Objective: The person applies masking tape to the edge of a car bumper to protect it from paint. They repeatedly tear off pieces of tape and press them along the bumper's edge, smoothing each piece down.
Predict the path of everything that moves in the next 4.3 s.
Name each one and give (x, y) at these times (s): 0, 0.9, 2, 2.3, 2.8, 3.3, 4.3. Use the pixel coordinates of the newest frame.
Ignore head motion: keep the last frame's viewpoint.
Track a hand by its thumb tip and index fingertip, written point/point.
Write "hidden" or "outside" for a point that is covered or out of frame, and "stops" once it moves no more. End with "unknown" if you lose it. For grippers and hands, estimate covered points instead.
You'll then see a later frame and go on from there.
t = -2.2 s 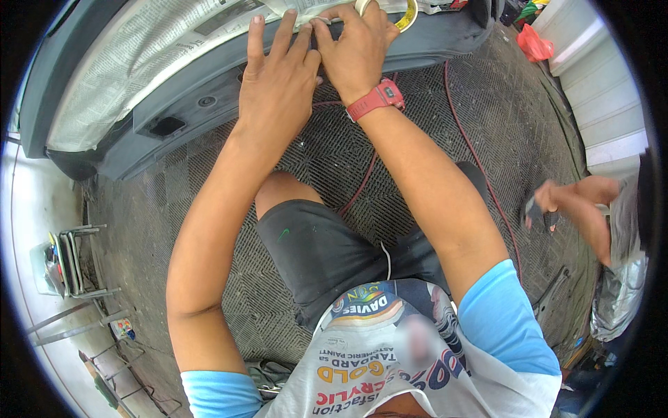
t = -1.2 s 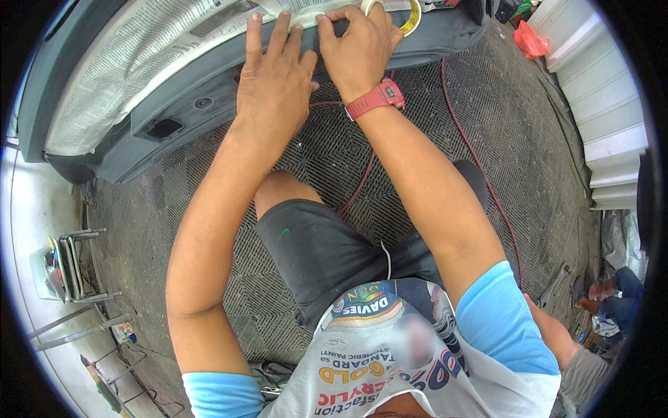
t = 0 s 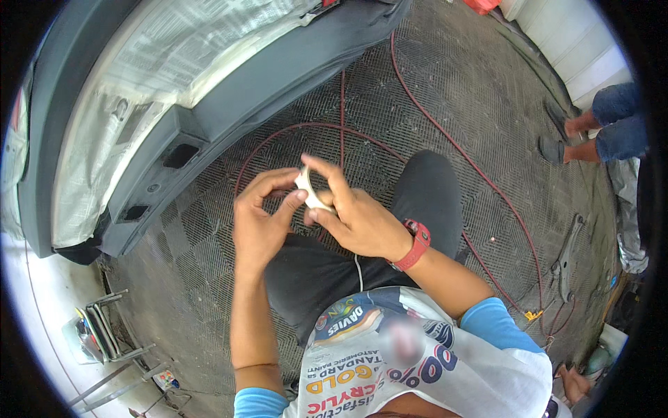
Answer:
roll of masking tape: (315, 193) (396, 158) hidden hidden hidden hidden (404, 41)
strip of masking tape: hidden (261, 129) (318, 20) (315, 18) (308, 21) (308, 20) hidden
left hand: (301, 191)/(294, 174) (256, 142)/(247, 139) (295, 33)/(286, 32) (297, 33)/(292, 30) (286, 29)/(274, 33) (270, 32)/(273, 33) (288, 25)/(302, 19)
right hand: (318, 211)/(313, 154) (381, 192)/(384, 159) (355, 9)/(358, 9) (353, 2)/(356, 3) (350, 1)/(353, 4) (352, 1)/(354, 5) outside/(360, 3)

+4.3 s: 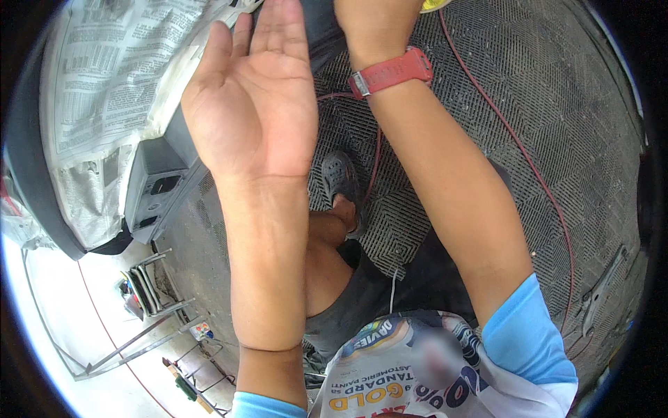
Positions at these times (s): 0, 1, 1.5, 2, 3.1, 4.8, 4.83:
roll of masking tape: (433, 4) outside outside outside outside (291, 57) (288, 59)
left hand: (209, 29)/outside (209, 41)/(248, 4) (205, 44)/(252, 4) (206, 43)/(258, 4) (192, 44)/(259, 5) (183, 45)/(233, 23) (183, 47)/(232, 24)
right hand: outside outside outside outside outside (280, 4)/outside (276, 7)/outside

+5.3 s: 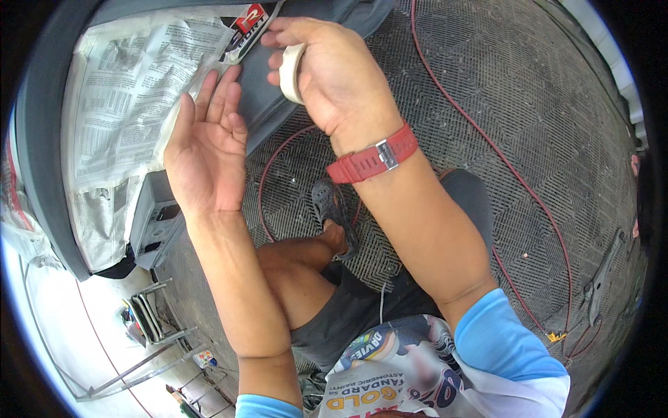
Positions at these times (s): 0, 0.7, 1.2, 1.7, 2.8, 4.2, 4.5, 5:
roll of masking tape: (293, 73) (320, 47) (289, 92) (291, 97) (366, 109) (330, 22) (353, 17) (388, 18)
strip of masking tape: hidden hidden hidden hidden (219, 86) (241, 55) (239, 55) hidden
left hand: (182, 100)/(215, 73) (180, 98)/(216, 71) (181, 95)/(216, 72) (187, 90)/(219, 73) (193, 110)/(184, 110) (233, 61)/(223, 68) (226, 71)/(226, 76) (241, 57)/(228, 65)
right hand: (281, 30)/(267, 30) (303, 9)/outside (269, 57)/(264, 24) (277, 120)/(282, 67) (328, 138)/(351, 74) (267, 12)/(287, 13) (281, 16)/outside (298, 1)/(300, 0)

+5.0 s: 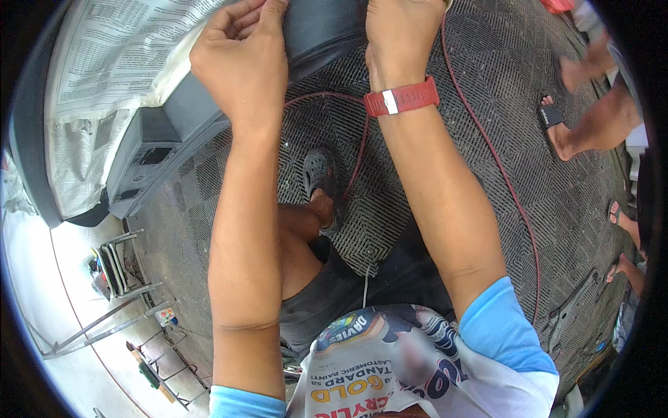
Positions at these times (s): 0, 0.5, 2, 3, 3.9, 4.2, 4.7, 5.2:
roll of masking tape: (448, 5) hidden (448, 12) (374, 36) (343, 87) (367, 108) (427, 8) outside
strip of masking tape: hidden hidden hidden hidden hidden (314, 79) (349, 37) outside
left hand: outside/(263, 2) outside outside (262, 2)/(263, 4) (318, 61)/(310, 60) (262, 35)/(253, 40) (302, 42)/(291, 34) (262, 1)/(246, 2)
right hand: outside outside outside (299, 43)/outside (335, 109)/(340, 42) (349, 121)/(346, 115) (333, 44)/(356, 11) outside

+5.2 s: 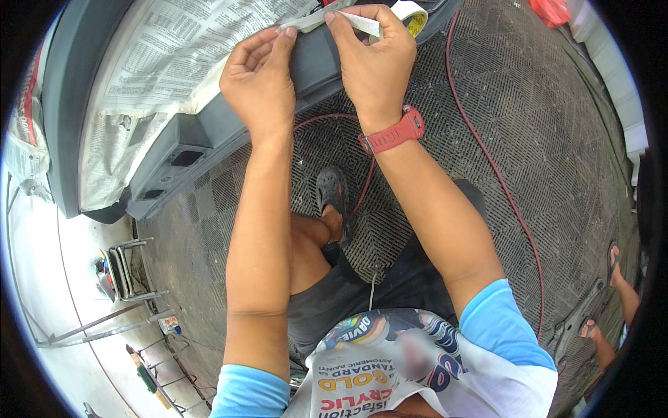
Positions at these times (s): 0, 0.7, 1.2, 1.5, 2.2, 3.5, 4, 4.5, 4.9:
roll of masking tape: (407, 20) (406, 17) (440, 32) (440, 29) (428, 29) (442, 30) (441, 40) (420, 95) (345, 165)
left hand: (291, 31)/(277, 30) (305, 25)/(287, 33) (303, 13)/(293, 27) (305, 12)/(296, 27) (306, 10)/(296, 25) (319, 48)/(309, 29) (322, 66)/(313, 33) (333, 64)/(319, 34) (332, 156)/(328, 153)
right hand: (333, 16)/(344, 18) outside/(339, 4) outside outside (371, 18)/outside (388, 15)/outside (379, 30)/outside (398, 111)/(412, 77) (341, 179)/(336, 135)

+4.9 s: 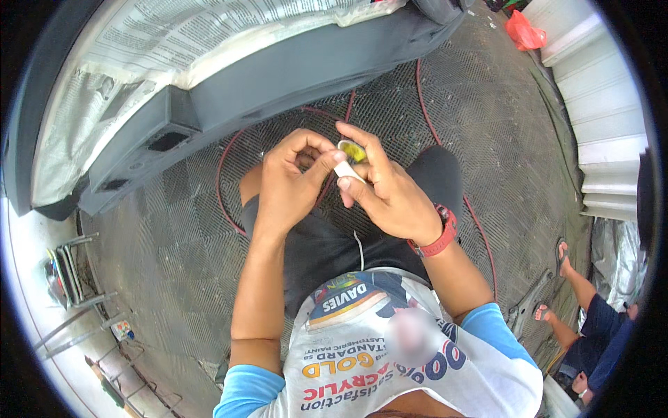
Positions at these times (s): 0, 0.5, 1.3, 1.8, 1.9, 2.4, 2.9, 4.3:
roll of masking tape: (351, 162) (411, 106) (420, 40) (427, 34) (431, 32) (435, 40) (360, 153) (434, 46)
short piece of masking tape: hidden (299, 65) (311, 27) (310, 22) (310, 23) (321, 21) hidden hidden
left hand: (336, 153)/(331, 149) (284, 73)/(275, 66) (303, 32)/(294, 26) (306, 15)/(278, 23) (303, 15)/(274, 25) (294, 42)/(271, 38) (334, 122)/(328, 118) (295, 21)/(279, 23)
right hand: (350, 176)/(345, 132) (361, 124)/(383, 95) (327, 30)/(343, 26) (326, 18)/(346, 19) (327, 16)/(351, 18) (349, 47)/(375, 27) (352, 149)/(351, 133) (329, 18)/(344, 19)

